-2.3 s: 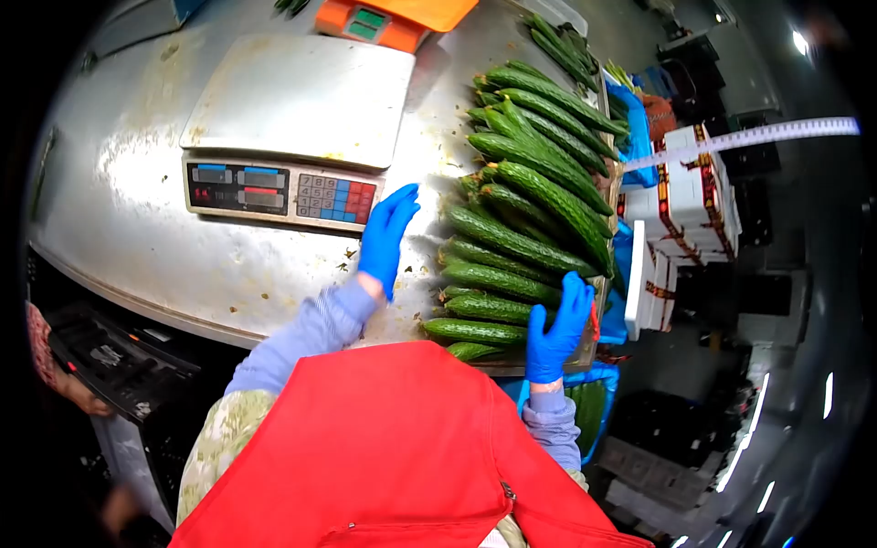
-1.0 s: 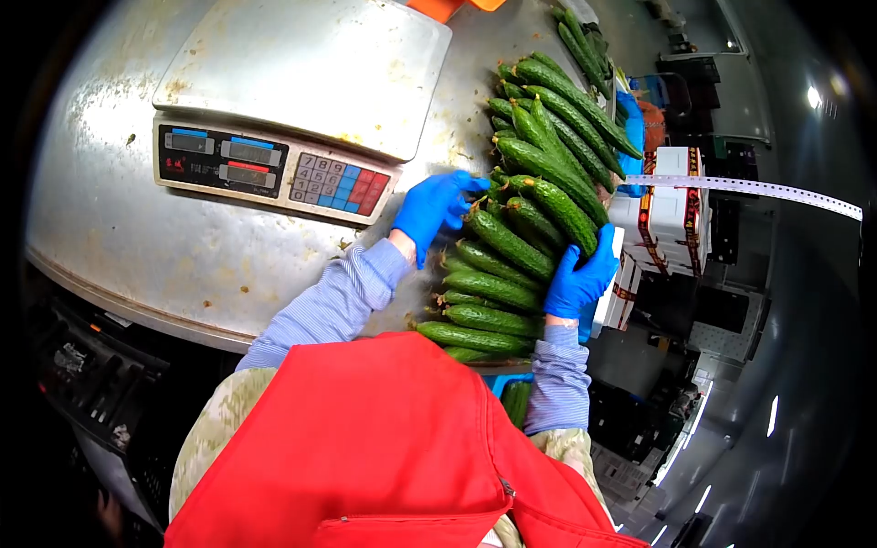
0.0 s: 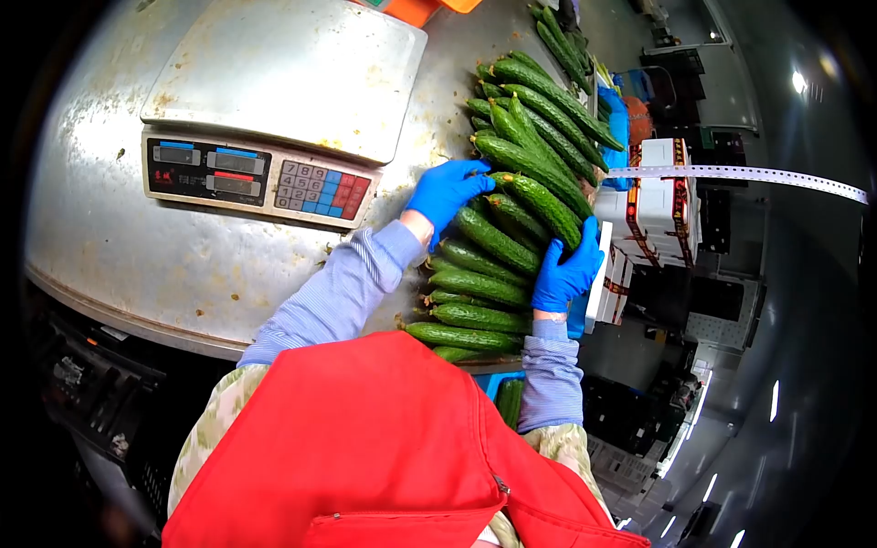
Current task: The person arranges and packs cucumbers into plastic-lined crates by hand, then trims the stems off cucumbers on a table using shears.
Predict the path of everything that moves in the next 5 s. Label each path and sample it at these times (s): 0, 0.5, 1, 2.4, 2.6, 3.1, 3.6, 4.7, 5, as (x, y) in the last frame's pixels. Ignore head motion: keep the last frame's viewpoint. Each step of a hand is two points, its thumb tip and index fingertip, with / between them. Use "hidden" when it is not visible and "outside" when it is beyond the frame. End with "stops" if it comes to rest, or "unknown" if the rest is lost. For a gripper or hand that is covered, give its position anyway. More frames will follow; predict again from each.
left hand: (488, 181)/(486, 173) (423, 194)/(431, 194) (427, 205)/(434, 193) (428, 269)/(422, 268) (428, 260)/(427, 261) (437, 305)/(435, 300) (429, 290)/(428, 293) (473, 155)/(475, 153) (475, 152)/(474, 152)
right hand: (555, 241)/(595, 220) (556, 241)/(593, 221) (560, 240)/(590, 221) (557, 241)/(591, 222) (559, 237)/(590, 222) (556, 240)/(591, 224) (557, 241)/(589, 224) (530, 318)/(537, 298) (517, 347)/(521, 328)

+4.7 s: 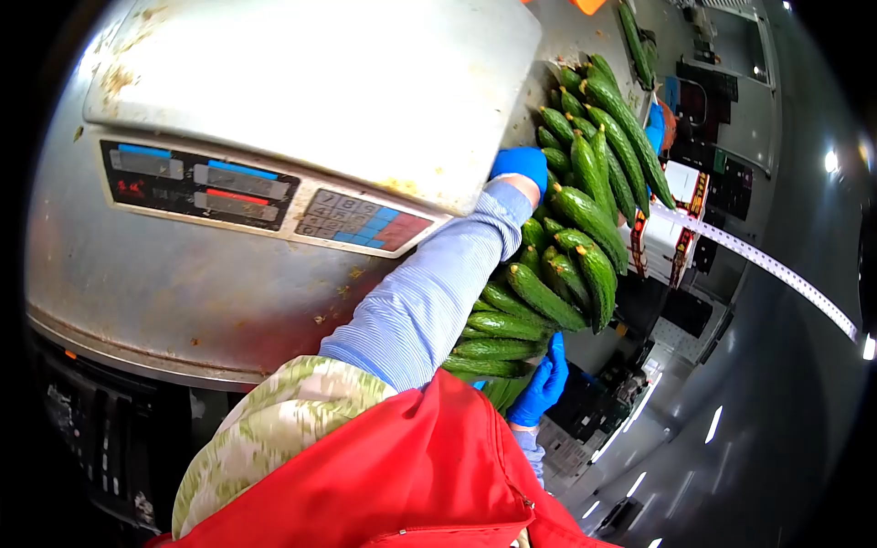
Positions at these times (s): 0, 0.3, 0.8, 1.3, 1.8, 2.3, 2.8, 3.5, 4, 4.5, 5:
large pile of green cucumbers: (575, 226) (575, 226) (575, 226) (575, 226) (556, 238) (591, 175) (612, 127) (604, 143) stops
left hand: (531, 173)/(531, 168) (534, 169)/(530, 166) (533, 151)/(533, 153) (416, 374)/(427, 339) (471, 362)/(504, 342) (509, 296)/(550, 267) (549, 228)/(602, 202) (473, 355)/(496, 319) (544, 204)/(550, 195) (483, 241)/(489, 232) (389, 392)/(409, 378)
right hand: (545, 362)/(555, 342) (527, 386)/(534, 368) (520, 403)/(533, 388) (521, 386)/(489, 371) (527, 355)/(495, 335) (573, 298)/(544, 278) (605, 233)/(577, 208) (507, 352)/(506, 340) (494, 348)/(501, 339) (505, 366)/(510, 356) (489, 431)/(492, 424)

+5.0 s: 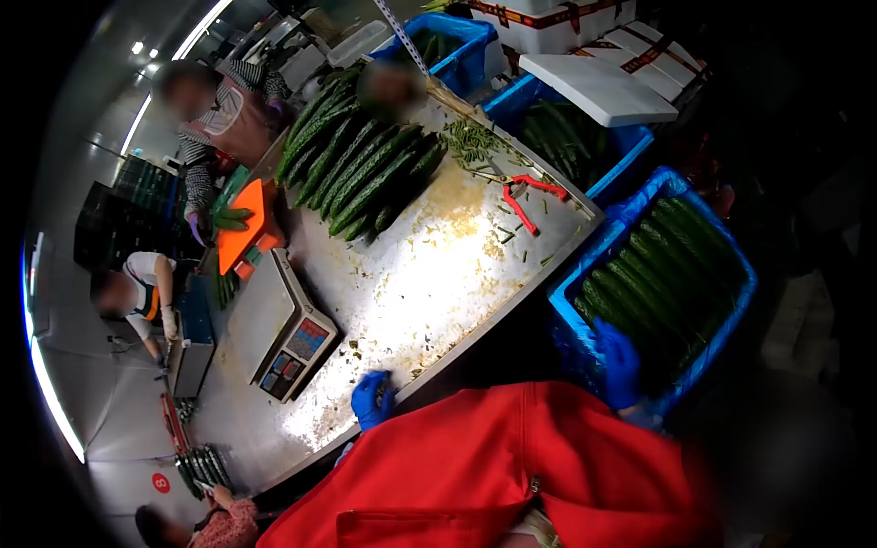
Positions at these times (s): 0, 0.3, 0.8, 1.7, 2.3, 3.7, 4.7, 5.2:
bunch of green cucumbers: (626, 308) (626, 308) (626, 308) (626, 308) (626, 308) (636, 312) (660, 305) (653, 295)
left hand: (394, 390)/(386, 372) (431, 353)/(387, 325) (562, 185)/(557, 148) (530, 277)/(524, 229) (525, 198)/(504, 134) (671, 351)/(697, 308) (679, 346)/(686, 339) (718, 347)/(722, 335)
right hand: (606, 341)/(600, 330) (638, 339)/(632, 326) (690, 379)/(693, 371) (642, 304)/(645, 289) (551, 216)/(561, 190) (673, 369)/(672, 368) (687, 362)/(693, 356) (715, 327)/(712, 312)

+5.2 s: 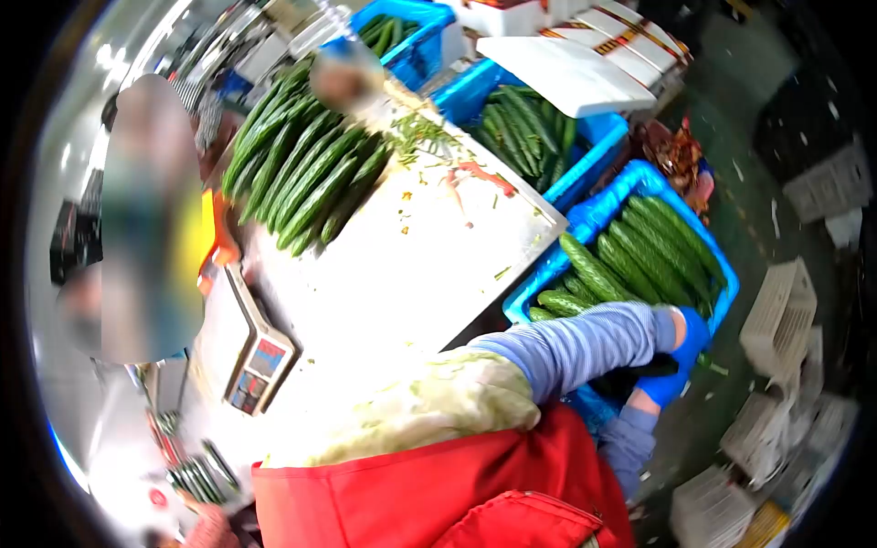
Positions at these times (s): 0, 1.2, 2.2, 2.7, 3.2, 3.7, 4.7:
bunch of green cucumbers: (623, 304) (375, 284) (383, 264) stops
left hand: (693, 364)/(698, 350) (422, 229)/(419, 219) (317, 279)/(302, 256) (341, 299)/(332, 284) (641, 353)/(656, 335) (679, 293)/(706, 258) (695, 310)/(706, 269)
right hand: (690, 347)/(688, 329) (447, 230)/(431, 227) (425, 290)/(421, 303) (430, 284)/(423, 289) (651, 404)/(658, 394) (678, 327)/(674, 322) (698, 313)/(687, 307)

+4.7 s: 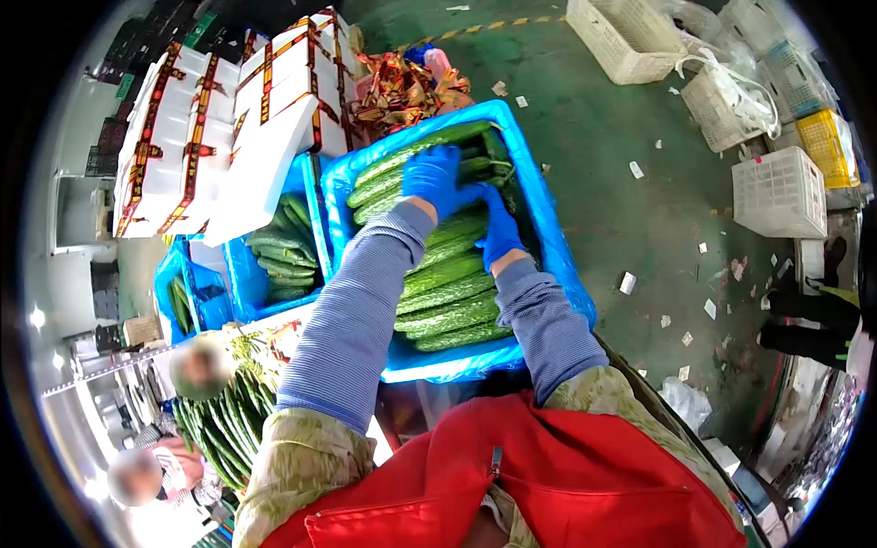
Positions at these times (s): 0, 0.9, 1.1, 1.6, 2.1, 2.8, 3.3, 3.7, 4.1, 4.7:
bunch of green cucumbers: (425, 189) (427, 196) (434, 200) (430, 211) (422, 220) (298, 295) (285, 467) (297, 434) (287, 444) (287, 444)
left hand: (485, 193)/(451, 153) (498, 199)/(466, 172) (488, 210)/(472, 175) (482, 234)/(476, 194) (483, 227)/(485, 170) (364, 456)/(257, 384) (247, 447)/(231, 426) (256, 406)/(242, 384) (277, 465)/(253, 448) (259, 452)/(236, 441)
right hand: (490, 189)/(488, 191) (499, 198)/(490, 185) (484, 216)/(490, 182) (482, 210)/(479, 193) (491, 193)/(472, 179) (453, 212)/(407, 160) (233, 420)/(230, 425) (244, 390)/(250, 394) (337, 460)/(341, 447) (370, 389)/(367, 386)

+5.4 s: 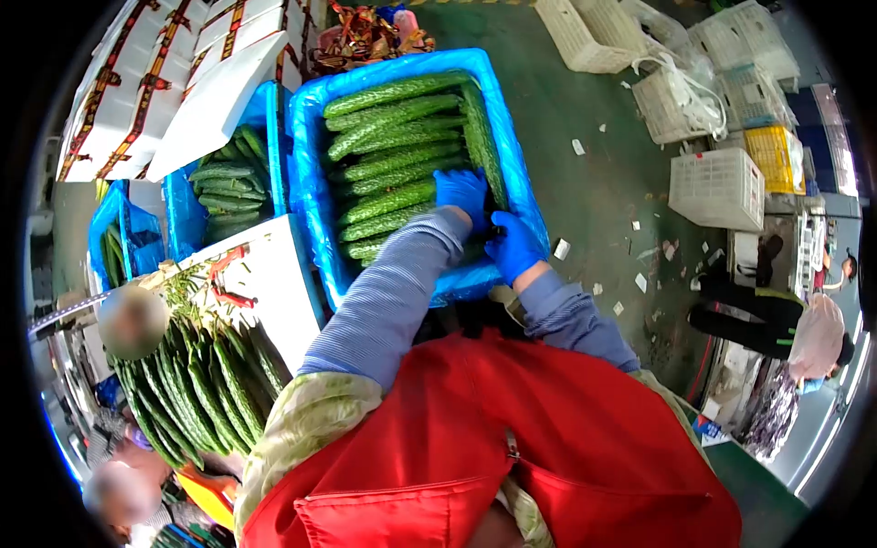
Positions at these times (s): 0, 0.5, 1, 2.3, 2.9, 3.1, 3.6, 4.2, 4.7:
small bunch of green cucumbers: (418, 223) (418, 216) (159, 322) (203, 395) hidden hidden hidden hidden hidden
left hand: (490, 222)/(476, 166) (487, 203)/(476, 186) (117, 381)/(94, 345) (215, 424)/(186, 410) (360, 151)/(352, 95) (442, 99)/(435, 65) (458, 113)/(437, 94) (471, 110)/(461, 83) (481, 111)/(462, 91)
right hand: (495, 212)/(495, 212) (500, 225)/(497, 213) (346, 284)/(329, 211) (341, 285)/(335, 276) (456, 110)/(448, 114) (458, 103)/(449, 109) (457, 114)/(450, 112) (452, 109)/(442, 116) (446, 109)/(444, 125)

